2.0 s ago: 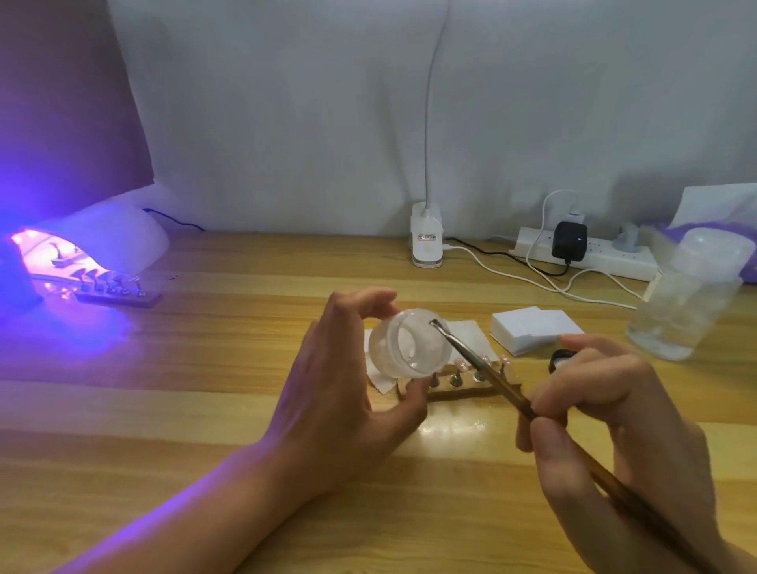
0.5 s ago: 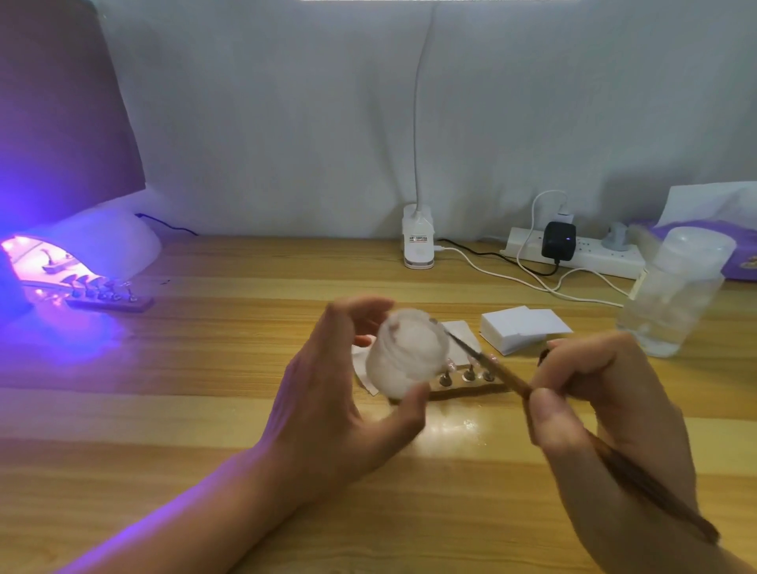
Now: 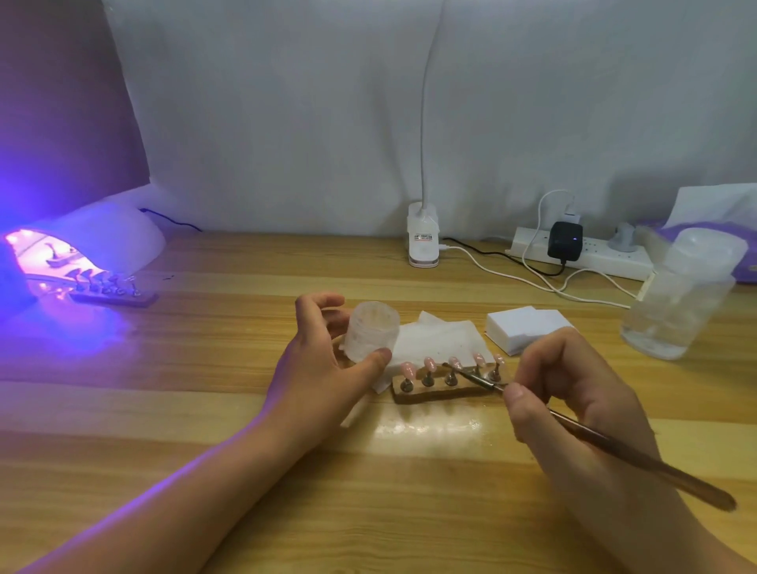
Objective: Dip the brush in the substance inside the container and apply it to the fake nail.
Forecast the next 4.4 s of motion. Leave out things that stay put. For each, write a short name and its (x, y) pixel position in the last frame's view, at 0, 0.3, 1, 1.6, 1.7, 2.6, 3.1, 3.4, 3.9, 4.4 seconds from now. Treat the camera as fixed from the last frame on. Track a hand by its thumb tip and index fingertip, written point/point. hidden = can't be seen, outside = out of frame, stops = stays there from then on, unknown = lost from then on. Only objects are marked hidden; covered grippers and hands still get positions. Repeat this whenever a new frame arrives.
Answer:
brown-handled nail brush: (591, 436) (598, 390) (606, 385) (606, 396) (606, 394) (600, 440) (603, 444) (610, 424) (602, 425) (602, 430)
pink fake nail on metal peg: (407, 376) (407, 376) (407, 375) (412, 381) (417, 384) (436, 392) (435, 387) stops
left hand: (390, 351)/(342, 294) (388, 357)/(344, 301) (415, 394)/(399, 368) (416, 392)/(410, 383) (416, 396)/(415, 387) (437, 398)/(433, 392) (435, 394)/(433, 389) (427, 389)/(435, 386) (430, 389)/(432, 383) (433, 385)/(436, 380)
right hand: (498, 396)/(518, 392) (535, 353)/(533, 364) (515, 368)/(517, 358) (514, 383)/(521, 381) (515, 384)/(521, 384) (492, 413)/(495, 409) (502, 424)/(501, 406) (515, 384)/(512, 379) (500, 392)/(506, 399) (506, 407)/(502, 400)

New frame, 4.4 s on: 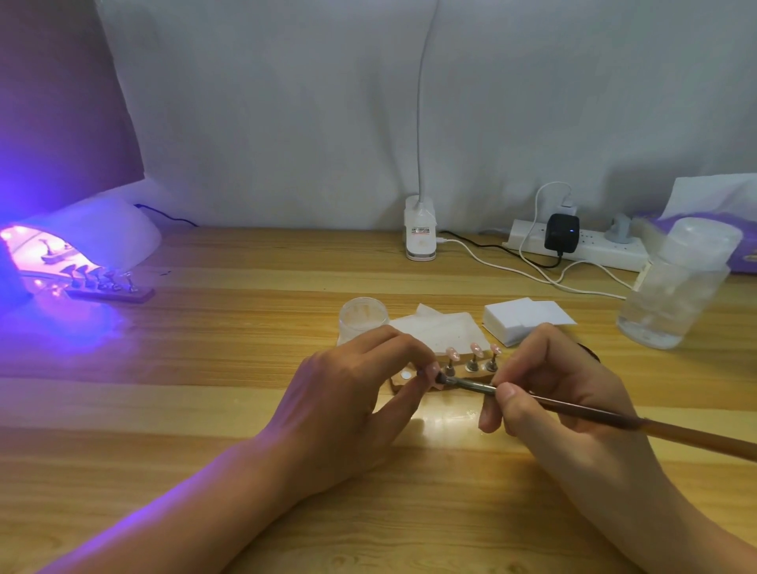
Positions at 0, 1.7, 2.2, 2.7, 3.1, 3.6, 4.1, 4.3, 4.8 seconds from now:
brown-handled nail brush: (597, 415) hidden hidden (616, 430) (584, 404) (568, 390) (616, 343) (606, 351) (602, 372)
pink fake nail on metal peg: (433, 375) (432, 363) (430, 360) (420, 356) (405, 357) (413, 365) (408, 363) (407, 365) (411, 375)
left hand: (431, 375)/(434, 371) (433, 366)/(428, 364) (429, 367)/(430, 363) (422, 365)/(425, 359) (401, 369)/(405, 367) (412, 379)/(413, 377) (420, 378)/(409, 374) (427, 392)/(409, 375) (423, 390)/(412, 377)

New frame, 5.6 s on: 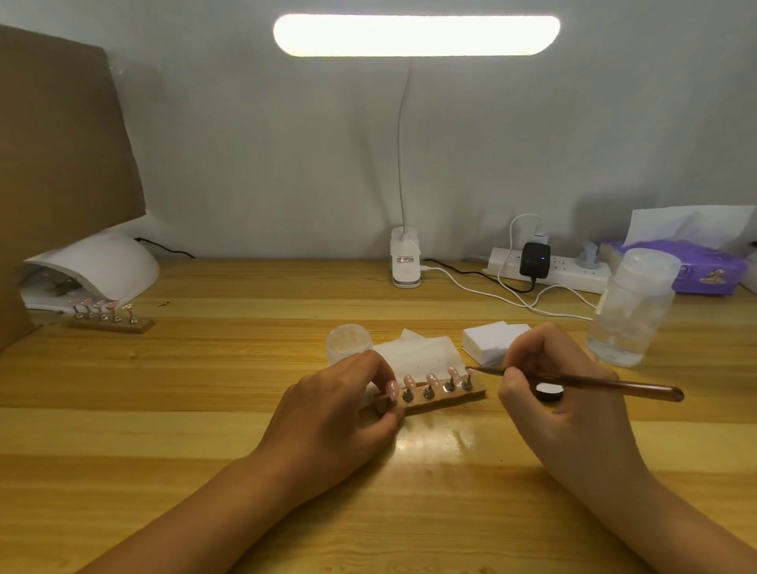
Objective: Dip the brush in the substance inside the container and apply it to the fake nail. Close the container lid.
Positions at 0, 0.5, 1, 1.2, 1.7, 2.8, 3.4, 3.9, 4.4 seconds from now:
brown-handled nail brush: (575, 382) (560, 379) (577, 359) (573, 368) (562, 377) (549, 406) (554, 413) (538, 406) (600, 352)
small translucent jar: (349, 343) (349, 343) (349, 343) (349, 343) (350, 353) (432, 416) (469, 421) (468, 414) (343, 334)
black jar lid: (548, 389) (548, 389) (548, 389) (548, 389) (538, 383) (474, 408) (514, 412) (507, 411) (343, 308)
left hand: (405, 412)/(391, 397) (405, 413)/(390, 392) (410, 415)/(394, 365) (389, 379)/(363, 331) (368, 365)/(338, 332) (454, 428)/(436, 383) (489, 450)/(453, 356) (479, 439)/(454, 347) (357, 333)/(345, 330)
right hand: (505, 371)/(501, 371) (491, 376)/(497, 376) (537, 326)/(527, 328) (517, 381)/(546, 345) (510, 394)/(547, 354) (473, 422)/(467, 360) (495, 377)/(478, 369) (509, 384)/(479, 398) (554, 312)/(579, 305)

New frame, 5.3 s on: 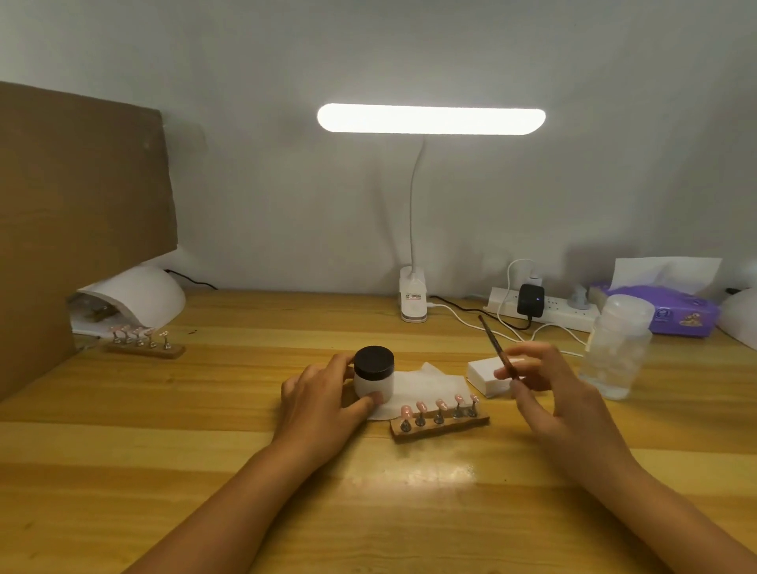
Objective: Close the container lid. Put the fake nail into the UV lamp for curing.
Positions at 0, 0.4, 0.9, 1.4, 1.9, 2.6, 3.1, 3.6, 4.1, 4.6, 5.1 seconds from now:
brown-handled nail brush: (509, 365) (453, 359) (415, 362) (426, 356) (446, 362) (428, 363) stops
small translucent jar: (374, 381) (370, 379) (371, 380) (364, 383) (359, 380) (357, 380) (357, 380) (358, 381) (357, 382) hidden hidden
black jar lid: (374, 360) (370, 357) (371, 358) (365, 361) (359, 358) (357, 359) (355, 359) (356, 360) (354, 361) hidden hidden
wooden stand with fake nails: (439, 423) (439, 423) (439, 423) (439, 423) (439, 423) (439, 423) (440, 433) (653, 472) (729, 457) hidden hidden
pink fake nail on metal peg: (406, 418) (406, 418) (406, 418) (406, 418) (406, 418) (406, 418) (402, 420) (611, 462) (687, 446) hidden hidden
left hand: (380, 386)/(362, 346) (372, 383)/(357, 348) (375, 385)/(357, 350) (376, 386)/(350, 356) (371, 381)/(341, 359) (364, 388)/(338, 359) (361, 391)/(337, 361) (360, 398)/(339, 368) (362, 402)/(337, 372) unknown
right hand: (507, 390)/(503, 355) (438, 358)/(436, 351) (398, 355)/(394, 351) (423, 352)/(413, 350) (438, 366)/(421, 358) (484, 438)/(472, 381) (483, 448)/(475, 411) (707, 509)/(691, 480) (685, 464)/outside unknown

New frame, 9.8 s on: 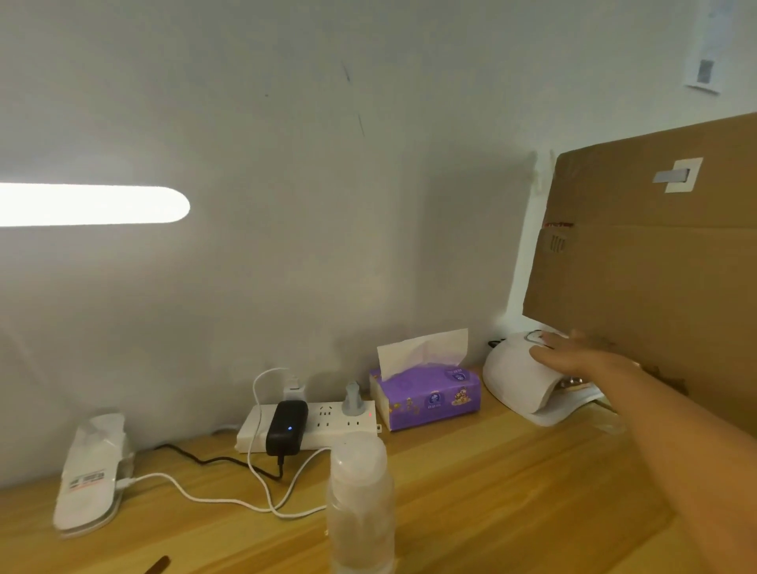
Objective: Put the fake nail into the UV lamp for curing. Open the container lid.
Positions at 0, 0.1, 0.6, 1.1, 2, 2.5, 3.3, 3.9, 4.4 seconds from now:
brown-handled nail brush: (157, 566) (157, 566) (157, 566) (157, 566) (157, 566) (157, 566) (157, 566) outside (102, 534)
clear plastic pump bottle: (361, 509) (361, 509) (361, 509) (361, 509) (330, 527) (340, 518) (343, 511) (295, 567) (295, 567)

